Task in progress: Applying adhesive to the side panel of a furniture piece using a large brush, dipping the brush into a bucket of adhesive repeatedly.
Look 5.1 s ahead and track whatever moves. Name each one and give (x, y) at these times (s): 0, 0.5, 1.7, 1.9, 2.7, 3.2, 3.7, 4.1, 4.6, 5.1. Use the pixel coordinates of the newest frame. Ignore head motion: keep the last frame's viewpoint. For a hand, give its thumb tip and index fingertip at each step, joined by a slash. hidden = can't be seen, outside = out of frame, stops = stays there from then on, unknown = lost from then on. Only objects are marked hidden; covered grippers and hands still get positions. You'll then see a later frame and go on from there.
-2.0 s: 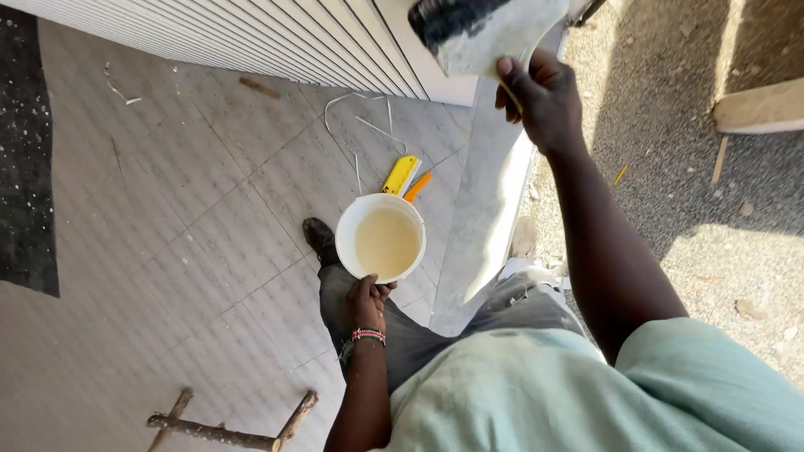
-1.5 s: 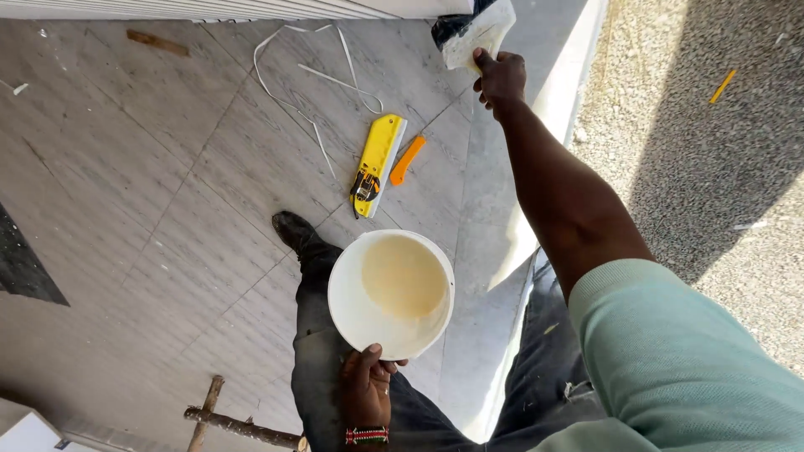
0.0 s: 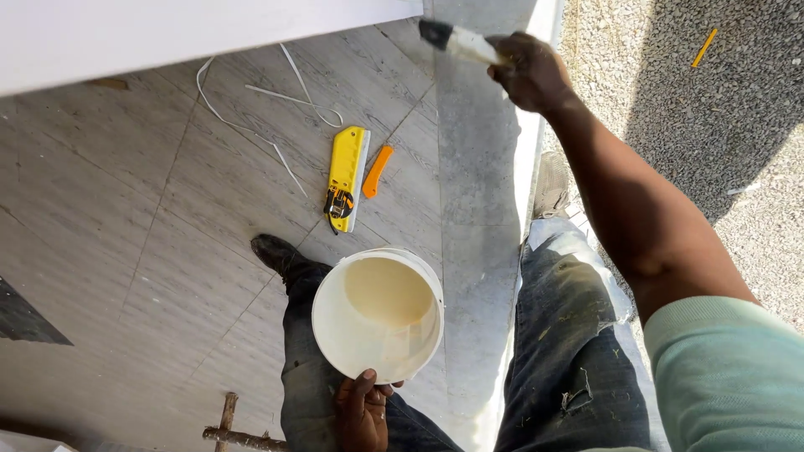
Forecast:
white plastic bucket: (377, 315) (395, 308) (497, 106) (471, 118) (448, 175) (449, 182) stops
wide brush with black bristles: (467, 44) (458, 53) outside outside outside outside outside hidden hidden hidden
left hand: (370, 373)/(377, 376) (382, 363)/(387, 359) (468, 165)/(465, 193) (465, 172)/(466, 194) (437, 217)/(444, 230) (449, 233)/(452, 239) (559, 313)/(570, 318) (578, 289)/(583, 282) (629, 299)/(635, 264) (598, 321)/(610, 275)
right hand: (487, 66)/(485, 37) (491, 76)/(472, 50) outside outside outside outside outside unknown

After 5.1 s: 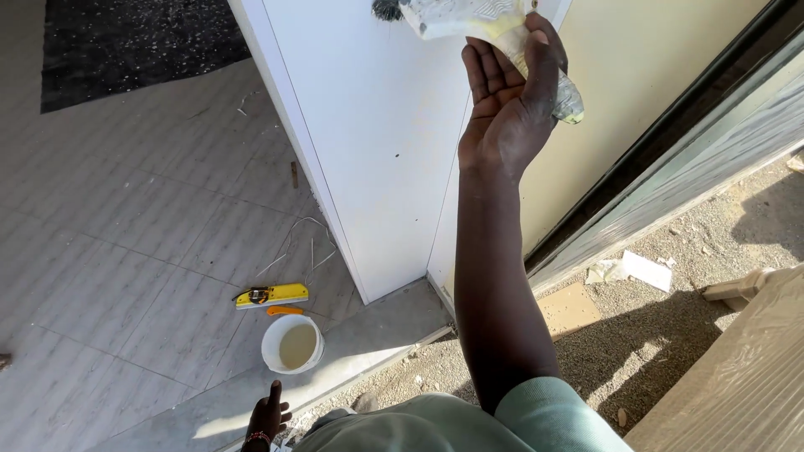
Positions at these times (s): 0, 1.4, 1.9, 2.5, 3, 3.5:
wide brush with black bristles: (471, 18) (389, 122) (378, 273) (466, 133) (465, 161) (384, 268)
left hand: (278, 375)/(287, 397) (259, 431)/(279, 447) (254, 444)/outside (265, 440)/outside (241, 442)/outside (168, 427)/(175, 451)
right hand: (536, 44)/(531, 24) (388, 140)/(388, 136) (372, 266)/(370, 263) (421, 135)/(439, 128) (470, 172)/(481, 150) (394, 289)/(400, 280)

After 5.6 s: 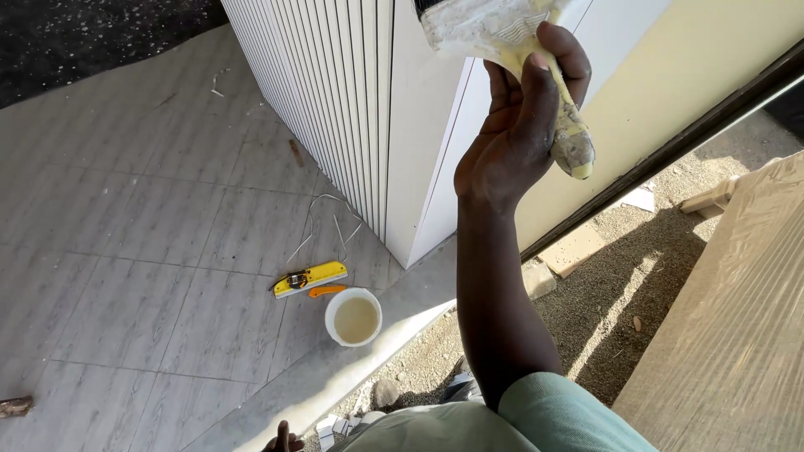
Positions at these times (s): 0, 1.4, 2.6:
wide brush with black bristles: (496, 28) (355, 315) (342, 330)
left hand: (287, 414)/(304, 433) outside outside
right hand: (539, 67)/(549, 38) (357, 319)/(362, 310) (345, 286)/(348, 304)

